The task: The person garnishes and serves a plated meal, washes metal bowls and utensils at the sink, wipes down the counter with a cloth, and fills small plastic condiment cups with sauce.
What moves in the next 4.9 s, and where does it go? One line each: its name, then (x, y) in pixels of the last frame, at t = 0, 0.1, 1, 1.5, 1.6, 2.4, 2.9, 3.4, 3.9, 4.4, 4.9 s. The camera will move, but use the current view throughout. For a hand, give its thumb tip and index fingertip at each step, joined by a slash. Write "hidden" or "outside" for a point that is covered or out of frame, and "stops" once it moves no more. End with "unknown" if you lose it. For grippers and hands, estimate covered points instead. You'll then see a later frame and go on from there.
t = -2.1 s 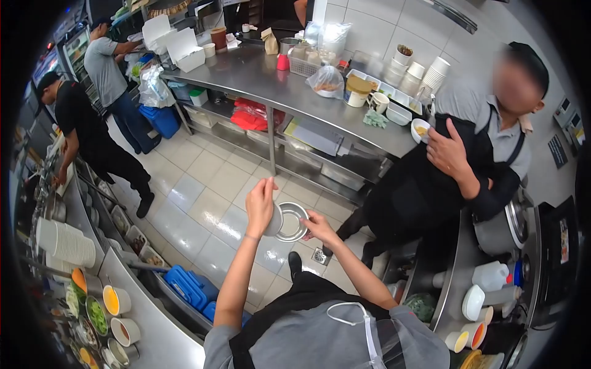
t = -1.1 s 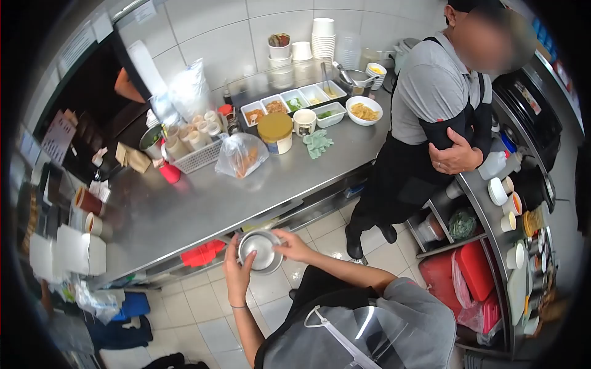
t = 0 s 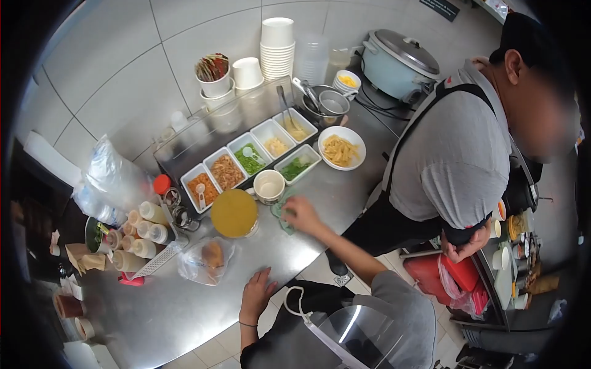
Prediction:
green cloth: (283, 212) (282, 213) outside (172, 318) (158, 324) (81, 285) (90, 295) outside (141, 364) outside (141, 329)
left hand: (275, 282)/(269, 268) (276, 285)/(270, 271) outside outside outside unknown
right hand: (288, 206)/(288, 202) (291, 217)/(289, 212) outside (168, 328)/(162, 306) (161, 337)/(149, 320) (85, 286)/(79, 285) (93, 296)/(87, 299) outside outside outside (127, 324)/(125, 305)

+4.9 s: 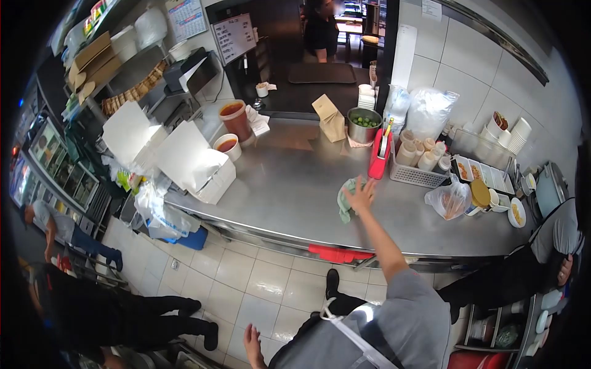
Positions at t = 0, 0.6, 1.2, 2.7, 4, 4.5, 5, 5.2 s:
green cloth: (348, 198) (268, 303) (344, 210) (417, 198) (412, 207) stops
clear plastic condiment cup: hidden hidden hidden hidden (372, 189) (335, 197) (332, 191) (345, 170)
squeeze bottle of red sauce: hidden hidden hidden hidden (411, 135) (409, 134) (433, 82) (422, 87)
left hand: (255, 326)/(251, 322) (233, 320)/(217, 322) (282, 293)/(260, 282) (426, 210)/(426, 195) (381, 195)/(369, 180) (345, 199)/(330, 189) (340, 193)/(326, 178) (354, 175)/(338, 158)
right hand: (346, 182)/(365, 171) (264, 298)/(261, 295) (320, 213)/(328, 195) (471, 122)/(475, 116) (392, 192)/(394, 177) (403, 137)/(409, 126) (431, 79)/(436, 63) (413, 99)/(417, 80)

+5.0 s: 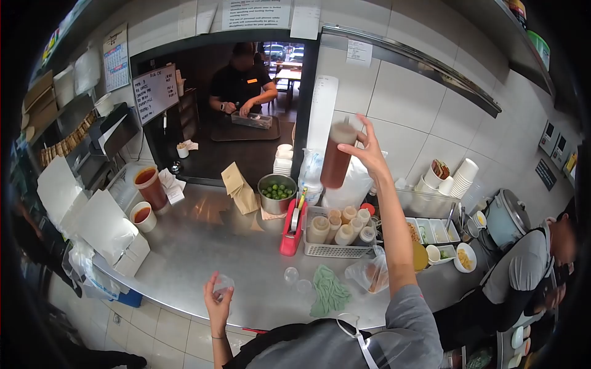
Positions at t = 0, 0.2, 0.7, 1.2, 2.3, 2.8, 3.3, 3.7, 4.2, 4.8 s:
clear plastic condiment cup: (223, 286) (232, 267) (246, 266) (244, 270) (229, 291) (240, 294) (248, 301) (253, 299) (254, 289) (257, 295)
squeeze bottle of red sauce: (338, 155) (322, 165) (270, 236) (263, 235) (310, 193) (323, 207) stops
left hand: (232, 288)/(217, 272) (241, 273)/(224, 254) (249, 273)/(234, 257) (248, 277)/(234, 262) (236, 297)/(218, 282) (241, 306)/(225, 292) (248, 315)/(232, 299) (244, 322)/(225, 300) (234, 299)/(245, 295) (250, 287)/(254, 291)
right hand: (337, 151)/(349, 125) (311, 181)/(320, 152) (272, 236)/(257, 230) (262, 237)/(251, 233) (305, 196)/(314, 171) (325, 209)/(317, 193) (249, 290)/(247, 298) (254, 294)/(253, 299) (257, 283)/(254, 287) (257, 284)/(255, 289)

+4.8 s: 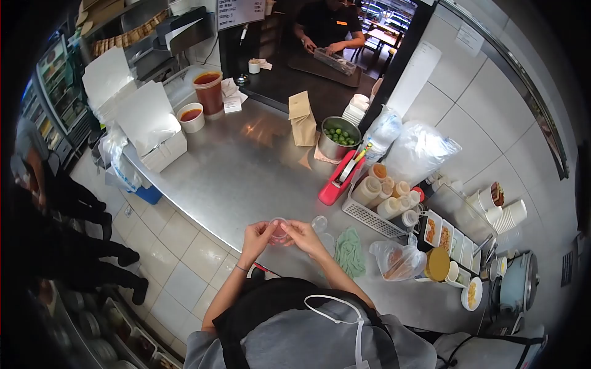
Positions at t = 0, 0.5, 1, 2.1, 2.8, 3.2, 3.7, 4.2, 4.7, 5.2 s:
green cloth: (349, 253) (349, 253) (349, 253) (360, 246) (354, 242) stops
clear plastic condiment cup: (278, 232) (276, 230) (288, 219) (293, 207) stops
large mayonnaise jar: (432, 268) (432, 268) (432, 268) (409, 302) (371, 286) (371, 286) (371, 286) (387, 281) (383, 269) (374, 273)
yellow jar lid: (438, 264) (438, 264) (438, 264) (421, 300) (382, 283) (382, 283) (382, 283) (391, 278) (384, 270) (377, 272)
clear plastic bag of food: (398, 260) (398, 260) (398, 260) (398, 260) (405, 258) (422, 265) (427, 263) stops
left hand: (276, 220)/(278, 226) (276, 223)/(277, 230) (291, 214)/(286, 214) (349, 263)/(365, 250) (391, 243)/(385, 242) (417, 248)/(413, 253) (402, 277)/(422, 263) (379, 299)/(402, 280) (387, 304)/(398, 276) (375, 290)/(399, 276)
right hand: (285, 220)/(279, 224) (281, 228)/(280, 226) (296, 228)/(303, 215) (413, 297)/(428, 291) (428, 275)/(425, 273) (438, 277)/(431, 271) (405, 300)/(424, 288) unknown

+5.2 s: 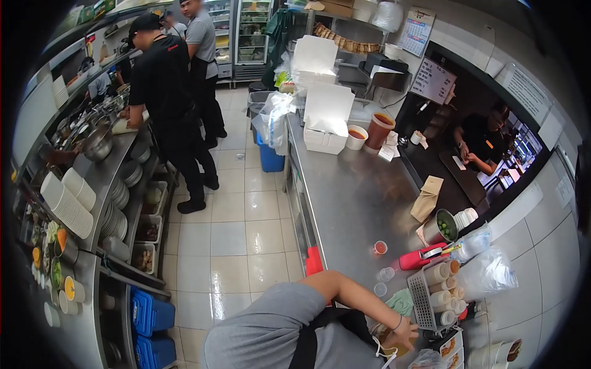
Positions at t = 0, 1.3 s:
yellow jar lid: (395, 338) (374, 257)
left hand: (382, 348)/(407, 352) (380, 242)/(388, 252)

